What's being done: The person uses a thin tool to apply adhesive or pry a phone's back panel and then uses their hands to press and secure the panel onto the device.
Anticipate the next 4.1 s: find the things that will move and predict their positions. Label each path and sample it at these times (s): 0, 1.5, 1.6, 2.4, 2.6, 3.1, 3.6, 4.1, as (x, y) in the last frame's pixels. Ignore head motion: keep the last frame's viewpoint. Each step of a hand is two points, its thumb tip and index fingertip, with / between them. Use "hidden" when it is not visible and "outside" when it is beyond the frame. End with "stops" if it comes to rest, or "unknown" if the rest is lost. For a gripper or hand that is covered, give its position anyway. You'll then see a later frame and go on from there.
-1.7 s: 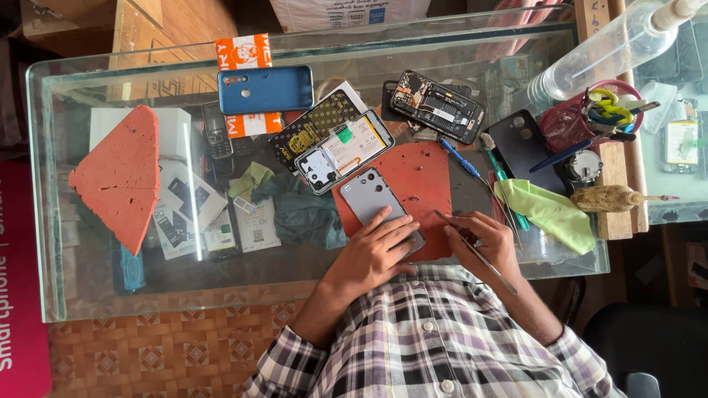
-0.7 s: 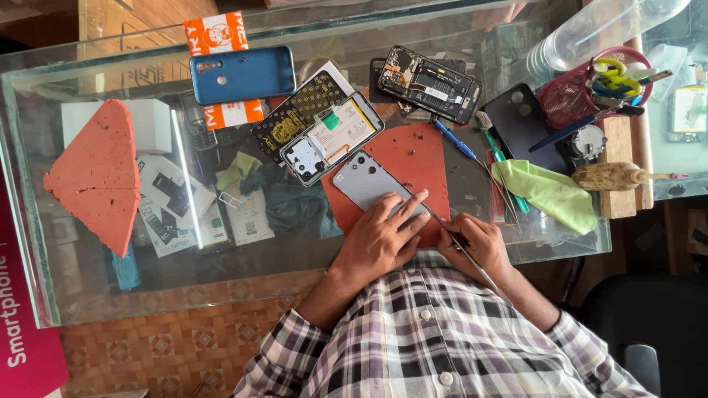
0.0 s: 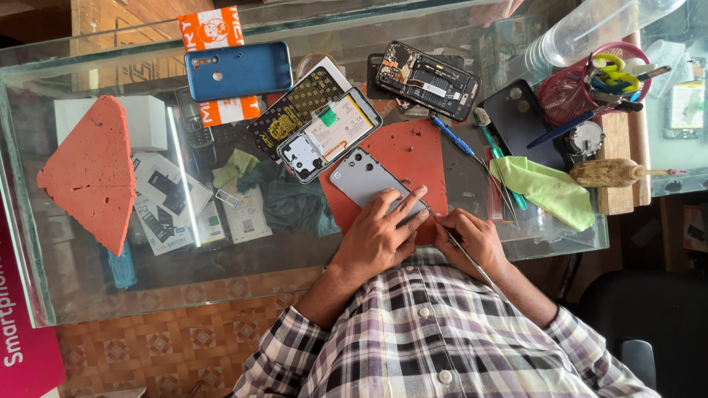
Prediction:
left hand: (411, 238)/(423, 215) (415, 237)/(422, 218) (414, 236)/(422, 217) (418, 235)/(420, 217) (416, 235)/(419, 219) (413, 232)/(417, 217) (413, 231)/(417, 217) (409, 227)/(397, 201)
right hand: (438, 227)/(445, 223) (437, 231)/(436, 221) (437, 230)/(436, 221) (437, 232)/(435, 223) (437, 235)/(434, 224) (435, 230)/(436, 223) (432, 228)/(434, 220) (441, 219)/(443, 209)

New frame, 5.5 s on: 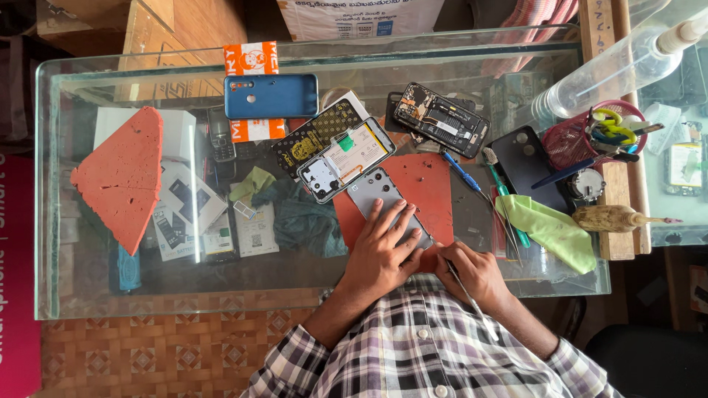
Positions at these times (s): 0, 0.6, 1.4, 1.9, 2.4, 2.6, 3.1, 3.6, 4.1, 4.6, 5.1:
thin metal pry tool: (466, 293) (460, 289) (460, 290) (460, 292) (462, 288) (459, 291) (487, 271) (486, 278) (462, 288) (464, 293) (466, 294)
left hand: (421, 250)/(417, 231) (421, 250)/(418, 230) (419, 248)/(417, 230) (419, 246)/(418, 230) (419, 246)/(417, 228) (418, 243)/(417, 228) (420, 236)/(428, 226) (427, 226)/(416, 229) (424, 216)/(417, 220) (425, 223)/(413, 232) (426, 229)/(423, 232)
right hand: (438, 261)/(443, 256) (438, 258)/(438, 246) (439, 259)/(438, 249) (436, 258)/(438, 252) (439, 254)/(439, 243) (436, 258)/(437, 251) (461, 235)/(457, 231) (454, 237)/(451, 236) (443, 260)/(432, 249) stops

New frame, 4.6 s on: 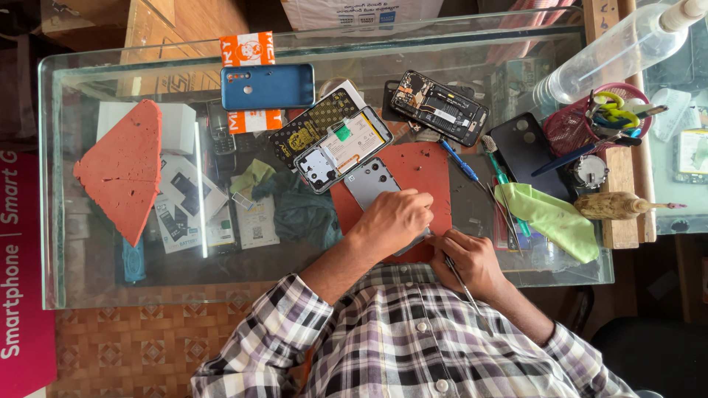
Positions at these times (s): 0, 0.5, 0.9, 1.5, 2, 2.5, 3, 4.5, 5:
thin metal pry tool: (461, 283) (463, 283) (463, 285) (457, 264) (471, 267) (469, 266) (462, 268) (465, 265) (474, 262)
left hand: (423, 213)/(410, 222) (423, 219)/(419, 221) (424, 220)/(418, 222) (386, 214)/(374, 198) (412, 246)/(397, 198) (416, 247)/(402, 199) stops
right hand: (440, 251)/(431, 242) (442, 251)/(432, 239) (442, 251)/(433, 240) (443, 237)/(435, 227) (437, 238)/(437, 230) (432, 238)/(436, 233) (427, 237)/(435, 233) (428, 237)/(435, 233) (431, 237)/(441, 231)

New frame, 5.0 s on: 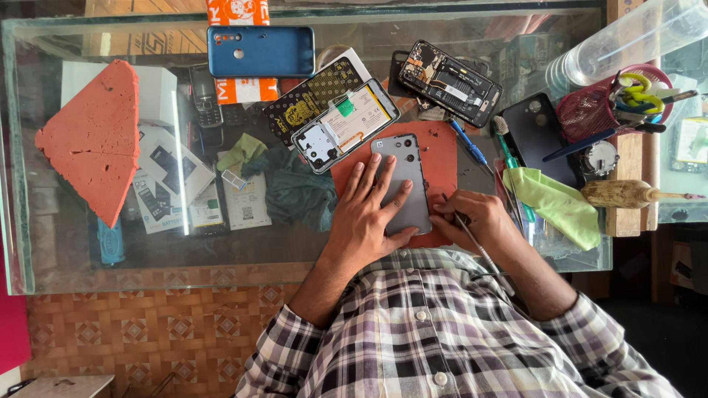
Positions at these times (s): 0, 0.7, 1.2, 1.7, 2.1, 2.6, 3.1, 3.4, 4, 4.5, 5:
thin metal pry tool: (479, 248) (481, 245) (451, 257) (438, 252) (458, 242) (497, 240) (478, 266) (472, 266) stops
left hand: (416, 229)/(410, 185) (415, 228)/(408, 184) (396, 206)/(389, 180) (422, 233)/(417, 190) (422, 232)/(417, 193) (426, 221)/(416, 186) (422, 226)/(425, 210) (413, 231)/(428, 215) (420, 229)/(429, 213) stops
right hand: (435, 221)/(446, 215) (435, 209)/(441, 209) (431, 217)/(438, 215) (421, 228)/(440, 205) (442, 204)/(445, 198) (463, 205)/(453, 182) (453, 237)/(456, 230) (446, 234)/(448, 228) (444, 233)/(447, 223) stops

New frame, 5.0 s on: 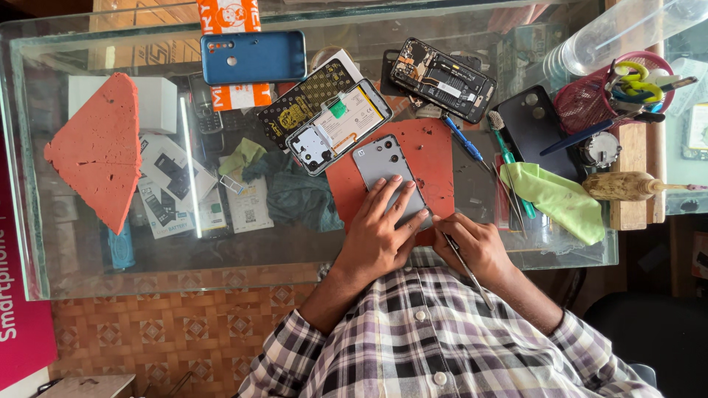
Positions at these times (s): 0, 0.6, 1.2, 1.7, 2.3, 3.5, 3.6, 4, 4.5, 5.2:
thin metal pry tool: (465, 264) (464, 264) (460, 259) (465, 257) (460, 252) (457, 252) (464, 247) (459, 256) stops
right hand: (438, 234)/(438, 224) (438, 235)/(438, 223) (437, 230)/(436, 221) (438, 227)/(439, 221) (434, 223)/(431, 213) (432, 225)/(428, 211) (432, 222)/(430, 211) stops

